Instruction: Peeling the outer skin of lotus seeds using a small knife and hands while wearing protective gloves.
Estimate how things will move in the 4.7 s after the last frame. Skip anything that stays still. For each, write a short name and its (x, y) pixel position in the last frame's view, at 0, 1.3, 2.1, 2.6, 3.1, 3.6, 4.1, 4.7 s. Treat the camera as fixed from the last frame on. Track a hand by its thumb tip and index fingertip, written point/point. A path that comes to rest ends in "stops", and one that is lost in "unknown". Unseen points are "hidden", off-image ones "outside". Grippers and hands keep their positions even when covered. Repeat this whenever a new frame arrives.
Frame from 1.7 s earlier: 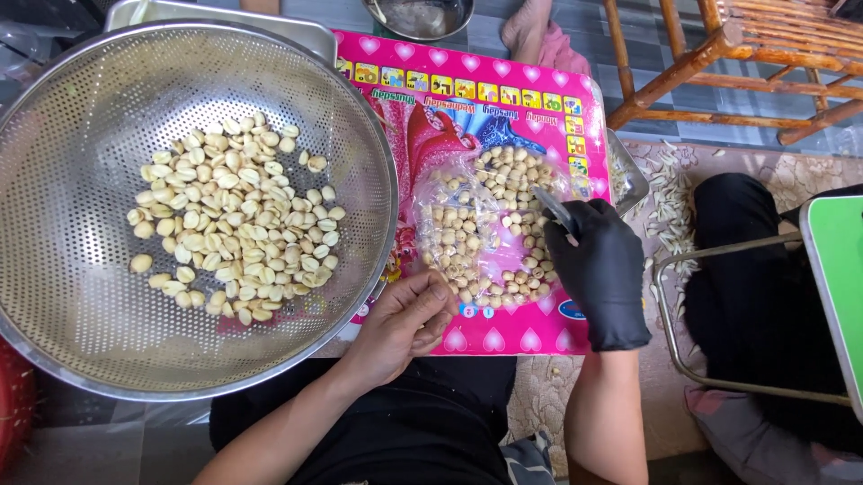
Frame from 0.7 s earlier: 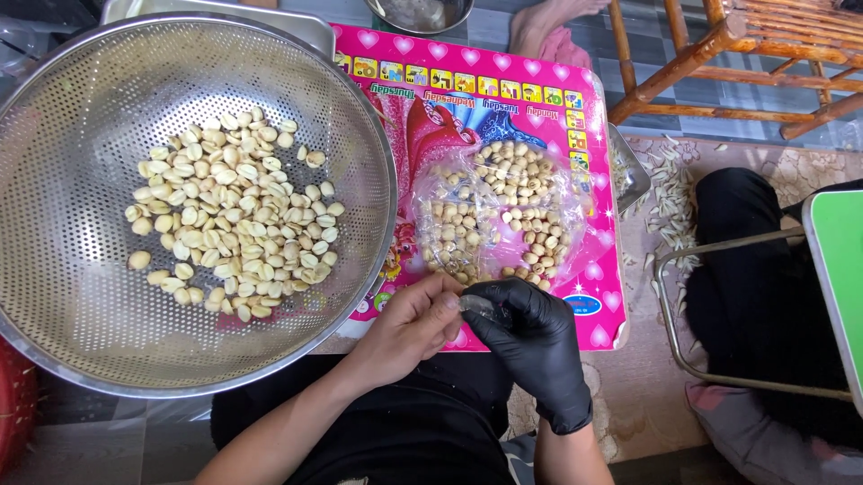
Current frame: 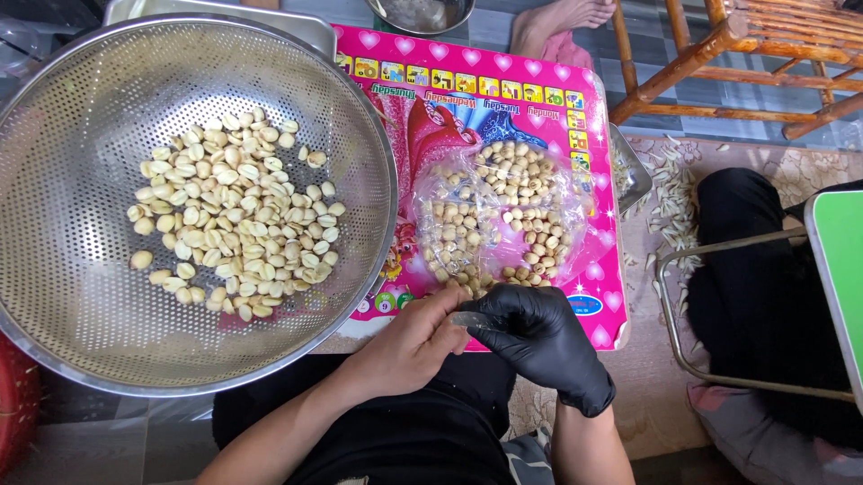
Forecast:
small knife with yellow-orange handle: (475, 321) (481, 330) (496, 291) (500, 289) (450, 318) (448, 315) (434, 312) (440, 314)
handful of split lotus seeds: hidden hidden hidden (389, 285) (376, 302) stops
lotus seed: hidden (463, 317) (465, 299) (419, 278) (410, 294) (413, 295) (402, 285) (407, 293)
left hand: (459, 327)/(466, 333) (453, 309)/(456, 336) (450, 295)/(467, 303) (415, 287)/(425, 278) (402, 302)/(418, 289) (410, 306)/(415, 288) (394, 300)/(406, 274) (401, 306)/(410, 280)
right hand: (474, 333)/(477, 322) (473, 328)/(477, 323) (476, 295)/(471, 292) (481, 314)/(467, 250) (461, 347)/(434, 299) (461, 345)/(435, 298) (441, 346)/(425, 290) (461, 356)/(432, 293)

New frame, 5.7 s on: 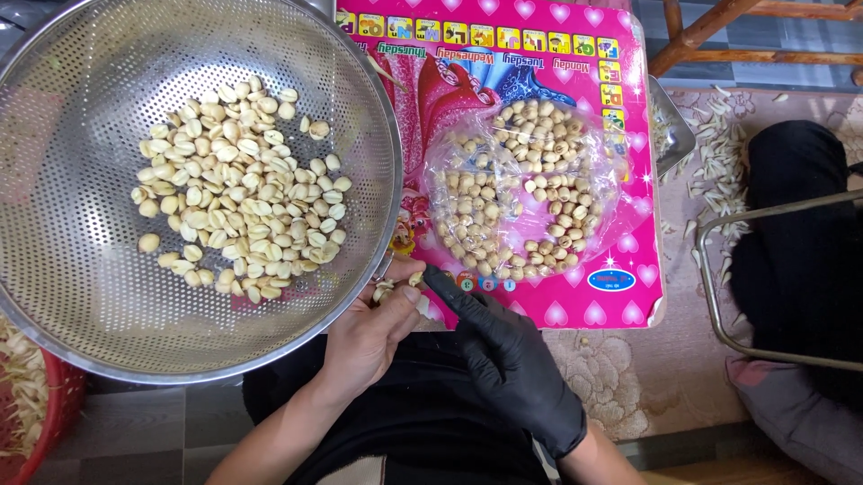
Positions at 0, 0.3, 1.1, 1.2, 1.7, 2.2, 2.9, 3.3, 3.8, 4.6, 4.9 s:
small knife with yellow-orange handle: (450, 304) (448, 307) (574, 233) (567, 225) (569, 282) (551, 287) (531, 292) (542, 296) (613, 232) (607, 268) (520, 302)
handful of split lotus seeds: (382, 288) (381, 286) (420, 291) (425, 291) (450, 294) (448, 304) hidden hidden hidden hidden hidden
lotus seed: hidden hidden hidden hidden (506, 285) (491, 304) (461, 293) (471, 296) hidden hidden hidden
lotus seed: hidden hidden hidden hidden hidden hidden hidden hidden hidden (531, 261) (510, 270)
left hand: (410, 296)/(419, 269) (408, 291)/(416, 261) (422, 269)/(447, 296) (439, 268)/(463, 288) (492, 291)/(500, 286) (486, 309)/(485, 317) (459, 286)/(459, 305) (454, 294)/(466, 302) (416, 419)/(388, 450) (524, 324)/(523, 285) (487, 292)/(493, 278)
right hand: (470, 349)/(436, 282) (460, 339)/(435, 274) (563, 243)/(562, 227) (554, 237)/(565, 220) (511, 296)/(513, 282) (493, 314)/(490, 296) (467, 302)/(477, 292) (479, 295)/(483, 279) (570, 237)/(574, 242) (553, 269)/(544, 247) (506, 302)/(500, 281)

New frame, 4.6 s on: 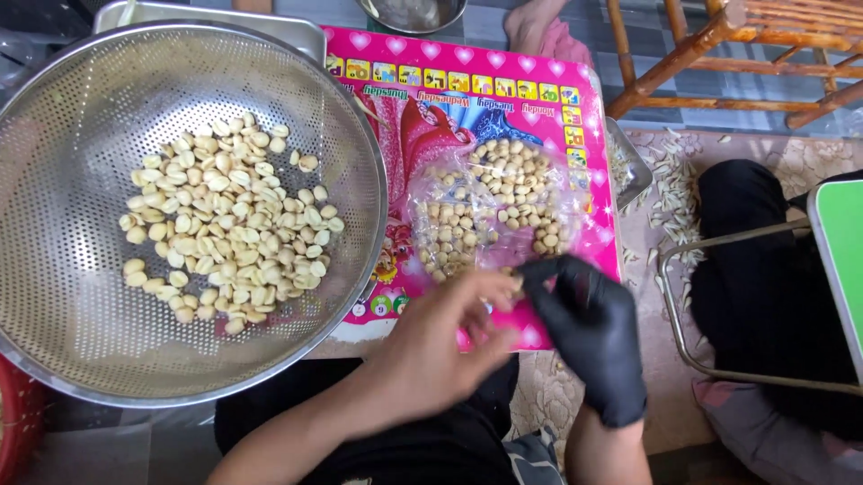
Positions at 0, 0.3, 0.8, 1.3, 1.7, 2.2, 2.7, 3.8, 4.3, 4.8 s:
small knife with yellow-orange handle: (583, 286) (505, 318) (484, 300) (483, 320) (490, 309) (519, 251) (541, 207) hidden (547, 302) (552, 316)
lotus seed: (514, 280) (495, 288) (463, 302) (461, 306) (463, 300) hidden hidden hidden hidden hidden
lotus seed: hidden hidden hidden hidden hidden hidden hidden (483, 292) (455, 284) (460, 290)
left hand: (509, 336)/(508, 300) (474, 309)/(479, 296) (464, 304)/(471, 294) (461, 307)/(470, 296) (456, 305)/(464, 297) (439, 318)/(460, 334) (281, 281)/(285, 239) (460, 300)/(467, 287) (455, 291)/(468, 275) (453, 293)/(463, 270)
right hand: (534, 287)/(525, 267) (492, 318)/(486, 298) (473, 311)/(471, 292) (469, 308)/(476, 309) (479, 308)/(481, 304) (515, 292)/(517, 289) (535, 219)/(541, 191) (503, 302)/(496, 282) (523, 298)/(517, 279) (521, 315)/(520, 306)

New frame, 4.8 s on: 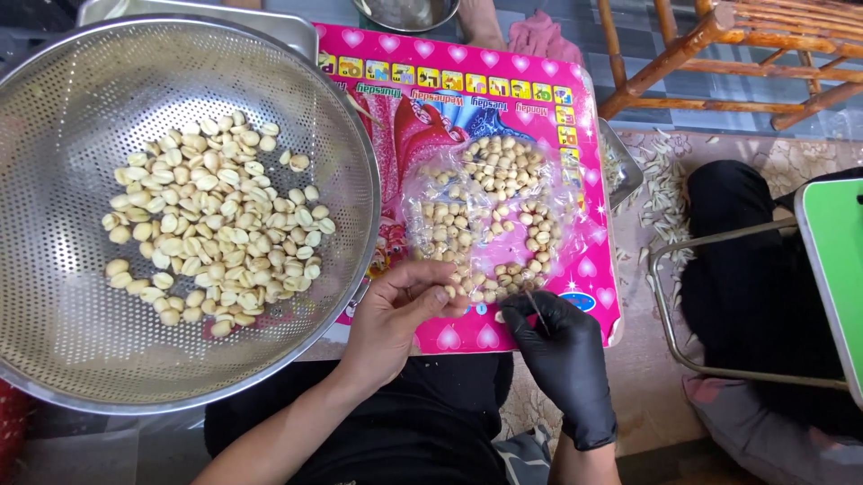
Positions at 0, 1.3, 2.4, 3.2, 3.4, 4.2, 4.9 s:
small knife with yellow-orange handle: (539, 315) (546, 291) (578, 218) (604, 269) (566, 312) (517, 314) (561, 260)
lotus seed: (449, 291) (480, 295) hidden hidden hidden hidden hidden
lotus seed: hidden hidden hidden (537, 270) (514, 325) (474, 317) (443, 311)
left hand: (442, 294)/(451, 271) (460, 315)/(479, 290) (216, 308)/(207, 311) (495, 316)/(498, 281) (516, 341)/(527, 316) (468, 331)/(461, 329) (449, 303)/(464, 293)
right hand: (508, 314)/(508, 306) (495, 308)/(493, 291) (559, 230)/(553, 210) (544, 272)/(538, 264) (522, 318)/(515, 315) (478, 324)/(477, 318) (511, 273)/(511, 273)

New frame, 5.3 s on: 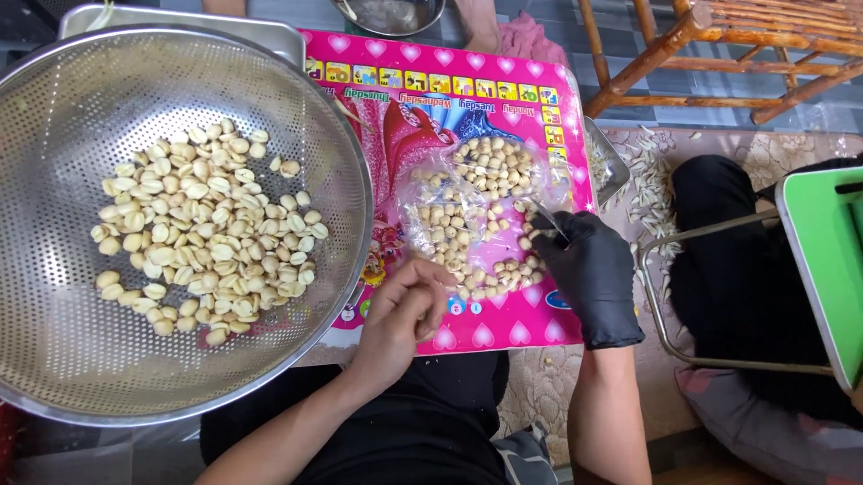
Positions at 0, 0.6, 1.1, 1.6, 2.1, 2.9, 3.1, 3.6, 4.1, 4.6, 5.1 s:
small knife with yellow-orange handle: (554, 225) (546, 241) (489, 311) (483, 337) (474, 342) (466, 328) (484, 318) (494, 299) (476, 328) (494, 311) (495, 310)
lotus seed: hidden hidden hidden (467, 322) (462, 319) (455, 314) (454, 313) (471, 299) (455, 311) (468, 307) (470, 302)
left hand: (434, 297)/(455, 284) (438, 274)/(446, 310) (476, 318)/(472, 306) (468, 329)/(465, 323) (462, 332)/(453, 329) (458, 321)/(449, 321) (453, 315)/(457, 309) (445, 300)/(457, 296) (447, 320)/(454, 311) (459, 314)/(459, 313) (453, 303)/(458, 296)
right hand: (538, 246)/(545, 229) (523, 250)/(532, 242) (478, 328)/(467, 295) (474, 345)/(469, 313) (476, 347)/(475, 323) (462, 339)/(475, 328) (473, 321)/(480, 312) (475, 311)/(483, 294) (464, 321)/(462, 313) (477, 314)/(477, 304) (481, 310)/(479, 302)

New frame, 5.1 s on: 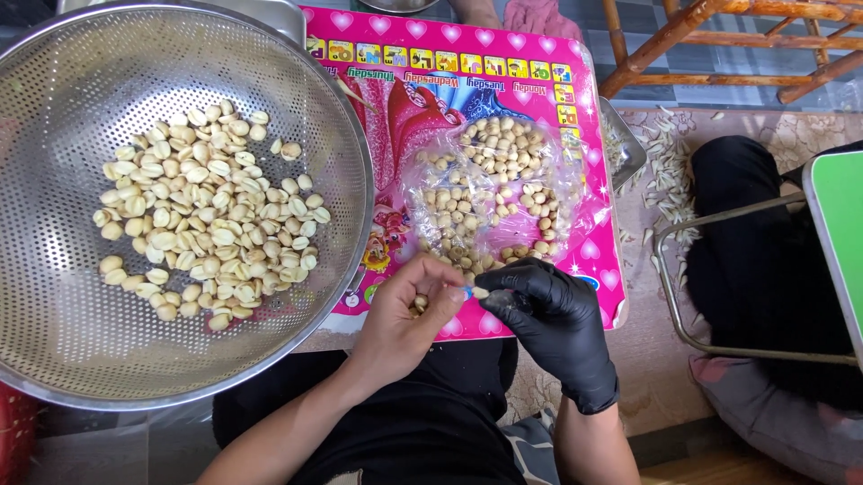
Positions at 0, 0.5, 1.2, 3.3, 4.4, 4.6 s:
small knife with yellow-orange handle: (504, 300) (556, 193) (516, 322) outside (514, 340) (515, 345)
lotus seed: (479, 292) (428, 283) hidden hidden hidden hidden
lotus seed: hidden hidden (477, 304) (449, 321) (464, 341) (464, 336)
left hand: (461, 293)/(466, 286) (437, 286)/(449, 292) (465, 304)/(480, 295) (435, 327)/(441, 316) (462, 349)/(454, 350) (461, 340)/(454, 346)
right hand: (490, 300)/(488, 292) (546, 201)/(551, 198) (494, 324)/(478, 295) outside (461, 352)/(460, 331) (457, 347)/(466, 325)

